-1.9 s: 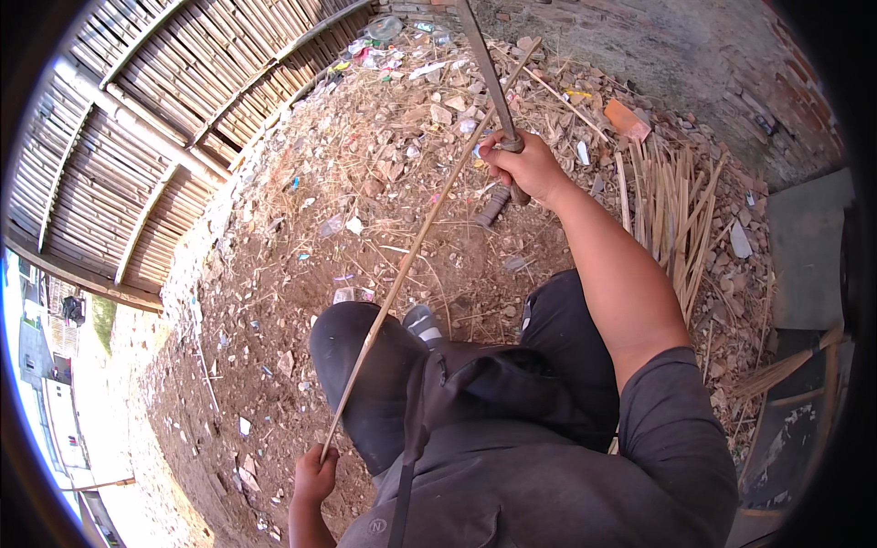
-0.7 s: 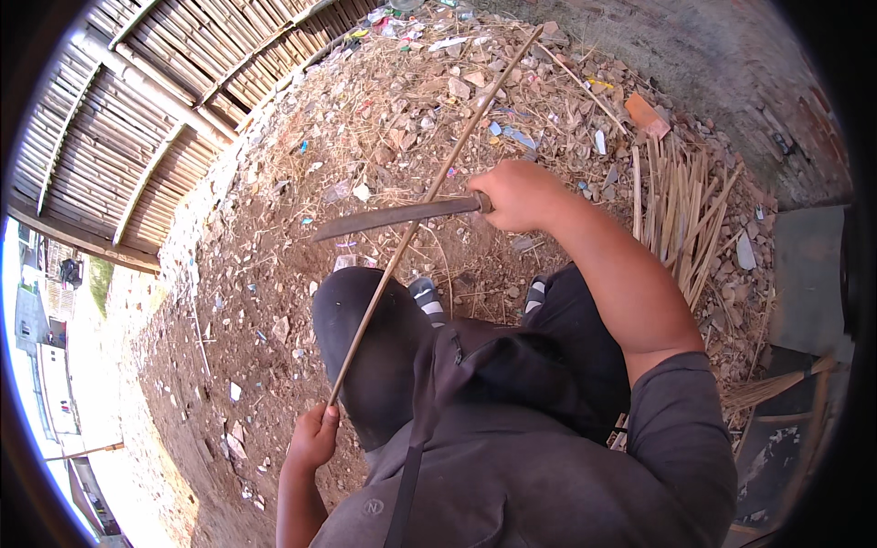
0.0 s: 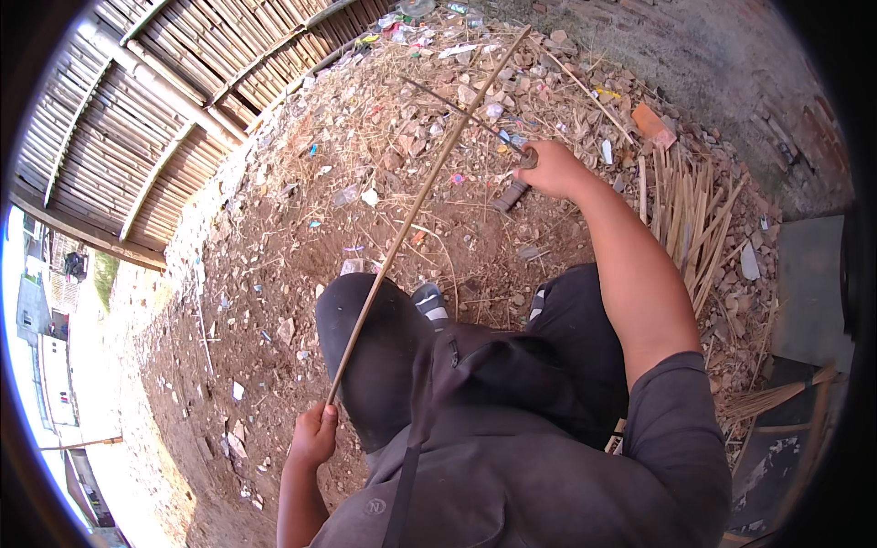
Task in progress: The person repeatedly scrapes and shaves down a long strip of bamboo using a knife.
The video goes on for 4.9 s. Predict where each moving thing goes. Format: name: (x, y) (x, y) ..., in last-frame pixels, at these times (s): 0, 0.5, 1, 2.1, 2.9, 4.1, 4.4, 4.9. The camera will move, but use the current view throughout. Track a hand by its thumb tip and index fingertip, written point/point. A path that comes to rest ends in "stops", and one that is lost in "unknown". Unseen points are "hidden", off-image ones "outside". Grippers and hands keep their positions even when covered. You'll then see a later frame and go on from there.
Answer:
long bamboo strip: (399, 238) (389, 242) (394, 253) (388, 268) (395, 268) (414, 244) (415, 236) (425, 227)
long dark knife: (480, 122) (425, 182) (402, 253) (399, 244) (408, 213) (476, 101) (483, 93) (425, 138)
left hand: (331, 403)/(330, 422) (328, 401)/(335, 418) (346, 383)/(347, 405) (352, 382)/(343, 399) (353, 383)/(343, 397) (339, 411)/(328, 415) (342, 415)/(322, 407) (409, 293)/(407, 282)
right hand: (516, 170)/(525, 151) (487, 206)/(501, 191) (462, 253)/(470, 231) (459, 241)/(464, 225) (476, 225)/(472, 210) (476, 170)/(474, 169) (477, 169)/(468, 167) (455, 215)/(455, 208)

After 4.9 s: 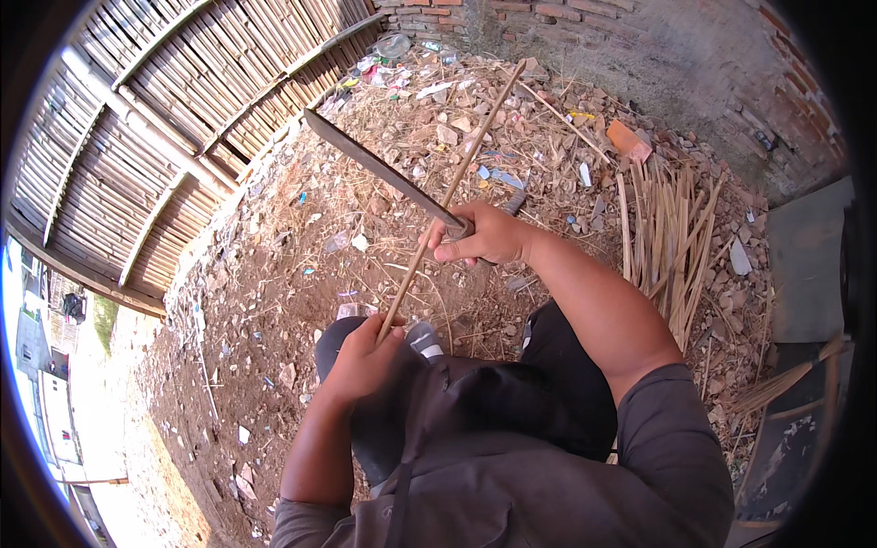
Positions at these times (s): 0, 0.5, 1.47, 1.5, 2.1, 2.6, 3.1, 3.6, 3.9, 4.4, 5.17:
long bamboo strip: (411, 270) (392, 273) (399, 286) (400, 284) (396, 283) (408, 290) (413, 290) (382, 326) (377, 333) (374, 345) (372, 339)
long dark knife: (404, 186) (427, 174) (412, 190) (426, 172) (407, 217) (422, 207) (466, 150) (417, 223) (409, 222) (399, 254) (391, 260)
left hand: (401, 332)/(399, 322) (397, 322)/(396, 330) (412, 348)/(399, 339) (415, 349)/(401, 340) (408, 349)/(394, 341) (407, 356)/(397, 347) (402, 367)/(392, 358) (353, 419)/(352, 433) (349, 425)/(350, 442) stops
right hand: (438, 257)/(438, 250) (471, 221)/(478, 209) (475, 217)/(473, 208) (481, 208)/(480, 200) (475, 227)/(473, 215) (498, 227)/(491, 212) (514, 195)/(514, 181) (483, 241)/(478, 228) (467, 247)/(458, 235) (459, 266)/(456, 242) (459, 257)/(452, 244)

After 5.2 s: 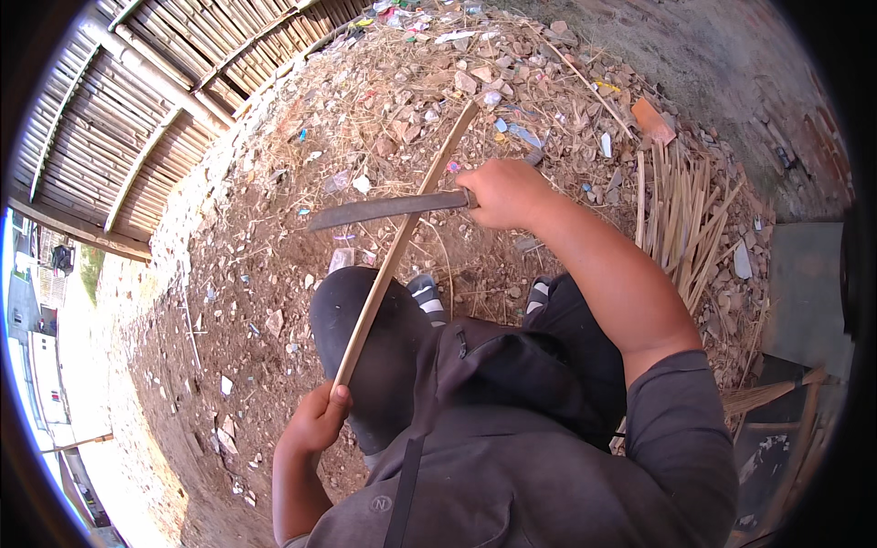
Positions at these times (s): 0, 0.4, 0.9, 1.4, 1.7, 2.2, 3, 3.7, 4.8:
long bamboo strip: (378, 290) (383, 291) (381, 278) (367, 280) (364, 279) (375, 288) (372, 306) (370, 290) (374, 292)
long dark knife: (408, 204) (421, 206) (467, 143) (511, 85) (442, 146) (413, 186) (399, 224) (418, 167) (482, 105)
left hand: (344, 384)/(346, 405) (345, 388)/(344, 407) (343, 386)/(347, 402) (359, 396)/(342, 393) (356, 391)/(334, 383) (352, 383)/(336, 392) (356, 382)/(337, 386) (358, 379)/(336, 382) (353, 378)/(330, 377)
right hand: (484, 210)/(477, 195) (499, 202)/(496, 189) (543, 179)/(556, 164) (520, 148)/(538, 134) (493, 194)/(500, 175) (476, 214)/(472, 202) (473, 230)/(464, 216) (492, 206)/(486, 195) (519, 178)/(519, 165)

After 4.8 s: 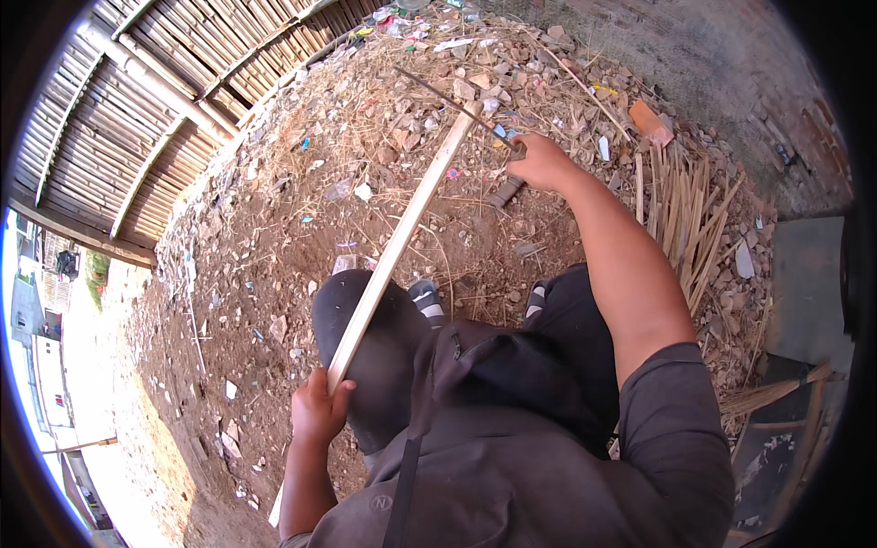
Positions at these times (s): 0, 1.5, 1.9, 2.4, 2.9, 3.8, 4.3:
long bamboo strip: (370, 299) (364, 304) (364, 303) (363, 305) (360, 304) (368, 316) (364, 309)
long dark knife: (469, 114) (411, 214) (400, 237) (401, 180) (407, 179) (397, 249) (391, 222)
left hand: (351, 381)/(329, 381) (349, 374)/(331, 380) (350, 372)/(335, 383) (348, 365)/(334, 382) (345, 361)/(341, 376) (360, 375)/(337, 382) (364, 376)/(340, 381)
right hand: (507, 183)/(508, 171) (481, 222)/(472, 207) (469, 238)/(464, 225) (456, 216)/(452, 201) (472, 214)/(469, 204) (467, 244)/(460, 232) (462, 233)/(460, 226)

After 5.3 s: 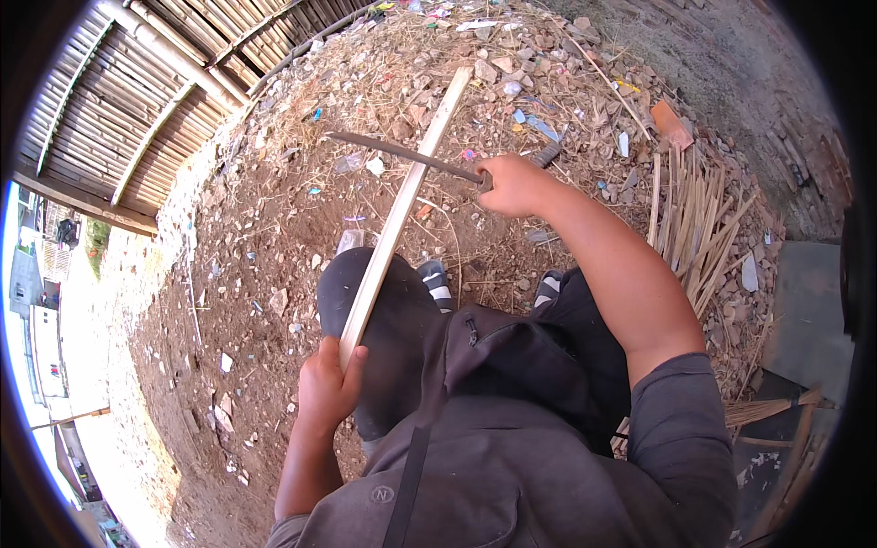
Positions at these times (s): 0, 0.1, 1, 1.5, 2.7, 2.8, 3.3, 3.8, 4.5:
long bamboo strip: (371, 281) (371, 288) (373, 280) (379, 278) (381, 277) (385, 277) (389, 279) (368, 261) (427, 245)
long dark knife: (422, 159) (399, 233) (425, 149) (488, 90) (468, 110) (514, 82) (524, 81) (505, 61) (424, 178)
left hand: (362, 348)/(340, 359) (363, 352)/(340, 363) (362, 353)/(341, 356) (362, 350)/(342, 353) (361, 357)/(341, 355) (361, 352)/(341, 350) (353, 364)/(334, 365) (355, 357)/(332, 359) (448, 254)/(444, 260)
right hand: (486, 198)/(481, 180) (476, 230)/(464, 211) (493, 200)/(487, 184) (514, 162)/(509, 147) (515, 167)/(513, 154) (538, 141)/(537, 128) (547, 142)/(555, 123) (539, 132)/(554, 127) (498, 200)/(504, 186)

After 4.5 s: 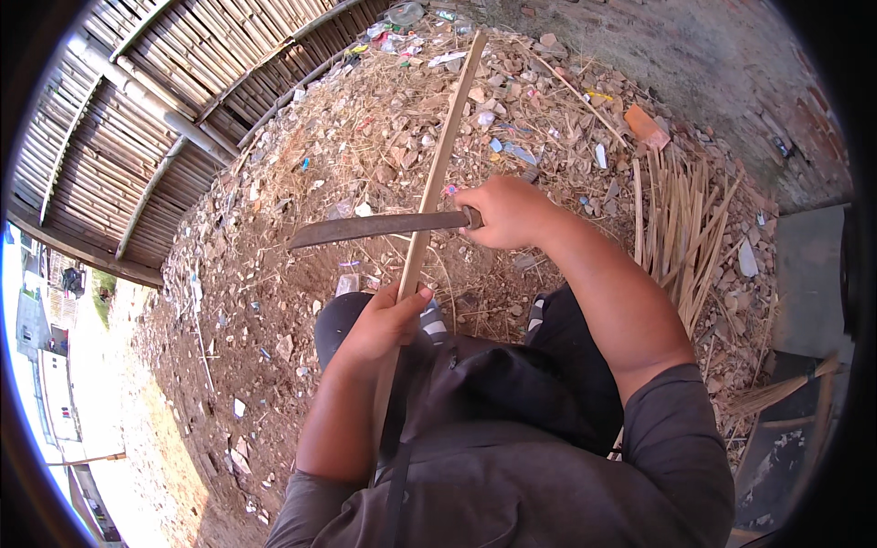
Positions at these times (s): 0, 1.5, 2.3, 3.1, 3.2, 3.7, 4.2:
long bamboo strip: (408, 285) (417, 294) stops
long dark knife: (400, 223) (416, 211) (418, 257) (413, 265) (436, 184) (409, 212) (401, 229)
left hand: (427, 292)/(426, 298) (448, 311)/(430, 305) (452, 318)/(433, 306) (443, 303)/(425, 302) (442, 297)/(428, 301) (449, 311)/(434, 302) (453, 320)/(436, 306)
right hand: (471, 235)/(476, 221) (488, 229)/(480, 213) (495, 244)/(486, 229) (490, 255)/(484, 240) (493, 237)/(496, 223) (478, 239)/(477, 221) (475, 240)/(473, 233)

